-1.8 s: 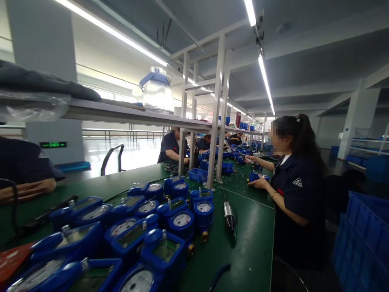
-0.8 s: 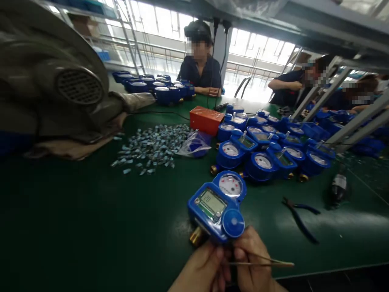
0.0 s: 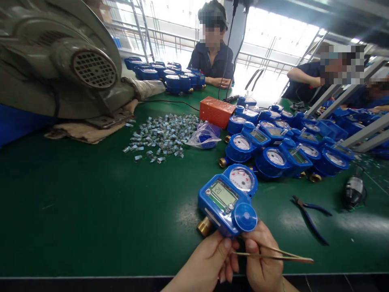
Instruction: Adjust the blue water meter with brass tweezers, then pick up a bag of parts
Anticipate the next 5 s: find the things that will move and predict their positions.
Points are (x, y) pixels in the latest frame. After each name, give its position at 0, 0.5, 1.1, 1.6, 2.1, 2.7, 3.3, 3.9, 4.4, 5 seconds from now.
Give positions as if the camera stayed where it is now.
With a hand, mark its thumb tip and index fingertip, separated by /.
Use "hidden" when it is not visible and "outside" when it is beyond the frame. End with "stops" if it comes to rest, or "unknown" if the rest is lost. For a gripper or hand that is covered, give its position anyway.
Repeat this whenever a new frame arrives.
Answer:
blue water meter: (228, 201) (225, 199) (207, 188) (236, 201) (235, 200) (236, 203) (234, 201) (234, 201) (234, 199) (234, 198)
brass tweezers: (277, 255) (259, 237) (277, 228) (294, 265) (279, 256) (281, 269) (277, 260) (273, 246) (267, 234) (285, 258)
left hand: (231, 236)/(237, 250) (230, 235)/(236, 252) (170, 204)/(163, 192) (241, 236)/(230, 206) (221, 225)/(223, 203) (214, 240)/(212, 234) (236, 241)/(238, 235) (238, 240)/(242, 235) (239, 237)/(244, 230) (239, 237)/(243, 234)
right hand: (251, 243)/(241, 239) (243, 236)/(238, 237) (257, 225)/(249, 223) (263, 252)/(261, 249) (253, 247)/(250, 243) (252, 246)/(247, 246) (251, 245)/(245, 242) (252, 240)/(248, 249) (253, 234)/(252, 250) (257, 244)/(252, 246)

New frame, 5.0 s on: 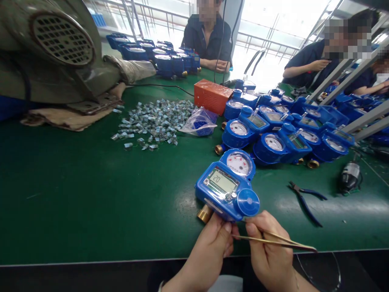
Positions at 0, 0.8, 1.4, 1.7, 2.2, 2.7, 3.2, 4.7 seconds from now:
brass tweezers: (277, 242) (266, 233) (272, 240) (273, 247) (272, 247) (268, 240) (266, 221) (252, 242)
right hand: (250, 230)/(244, 231) (246, 227)/(242, 230) (246, 227)/(241, 226) (245, 230)/(240, 227) (245, 229)/(240, 224) (243, 228)/(239, 231) (245, 218)/(241, 222) (242, 221)/(236, 224)

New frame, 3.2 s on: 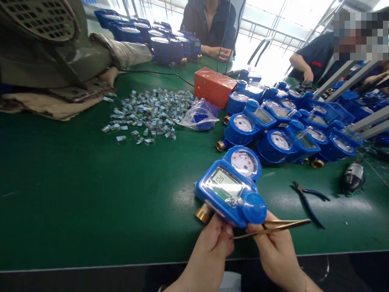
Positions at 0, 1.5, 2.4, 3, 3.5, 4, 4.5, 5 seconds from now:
brass tweezers: (274, 227) (260, 252) (266, 230) (264, 217) (278, 250) (275, 273) (270, 246) (265, 215)
left hand: (232, 223)/(237, 225) (234, 223)/(234, 216) (234, 221)/(232, 210) (234, 222)/(237, 213) (233, 223)/(236, 213) (233, 224)/(234, 209) (229, 219)/(234, 216) (228, 217)/(235, 217)
right hand: (250, 223)/(245, 227) (248, 228)/(241, 231) (247, 222)/(242, 229) (248, 215)/(247, 233) (253, 232)/(245, 232) (246, 238)/(241, 233) (246, 230)/(240, 240) (244, 215)/(241, 226)

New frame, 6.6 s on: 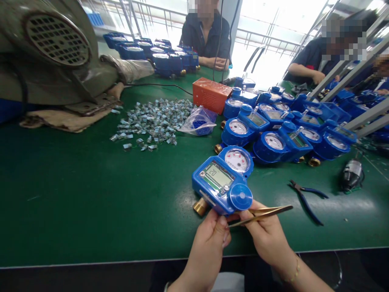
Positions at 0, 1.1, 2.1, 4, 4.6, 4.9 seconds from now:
blue water meter: (224, 181) (222, 181) (224, 181) (234, 186) (240, 187) (237, 183)
brass tweezers: (262, 216) (265, 236) (257, 213) (287, 224) (286, 155) (322, 186)
left hand: (225, 214)/(231, 210) (224, 215)/(230, 213) (225, 215)/(231, 218) (209, 181)/(212, 195) (263, 223)/(260, 214) (262, 213)/(261, 205)
right hand: (241, 214)/(232, 213) (240, 223)/(235, 229) (239, 212)/(233, 218) (280, 214)/(259, 202) (273, 152)/(258, 154) (301, 176)/(289, 170)

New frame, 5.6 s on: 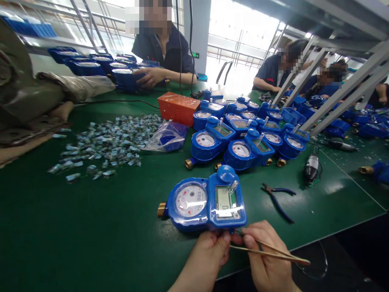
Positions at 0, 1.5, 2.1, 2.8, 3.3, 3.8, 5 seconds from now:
brass tweezers: (272, 253) (276, 245) (266, 240) (274, 260) (264, 228) (278, 257) (259, 228)
right hand: (248, 240)/(241, 237) (249, 238)/(243, 242) (245, 236)/(241, 249) (248, 243)/(242, 239) (245, 228)/(244, 246) (252, 243)/(244, 240) (244, 223)/(241, 239)

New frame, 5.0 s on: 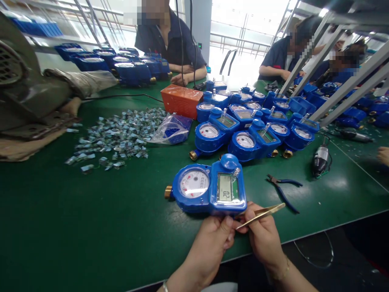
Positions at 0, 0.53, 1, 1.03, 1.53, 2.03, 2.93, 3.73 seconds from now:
blue water meter: (210, 187) (208, 188) (209, 199) (210, 199) (208, 196) (211, 191) (217, 202) (218, 206)
brass tweezers: (261, 215) (269, 229) (250, 247) (250, 247) (275, 249) (274, 235) (264, 220) (247, 225)
left hand: (234, 215)/(243, 223) (234, 219)/(239, 221) (128, 203)/(129, 200) (131, 186)/(133, 184) unknown
right hand: (247, 211)/(243, 225) (254, 229)/(244, 232) (243, 247)/(232, 239) (242, 247)/(231, 238) (238, 241)/(227, 234) (253, 232)/(242, 228) (237, 222)/(230, 224) (228, 227)/(229, 236)

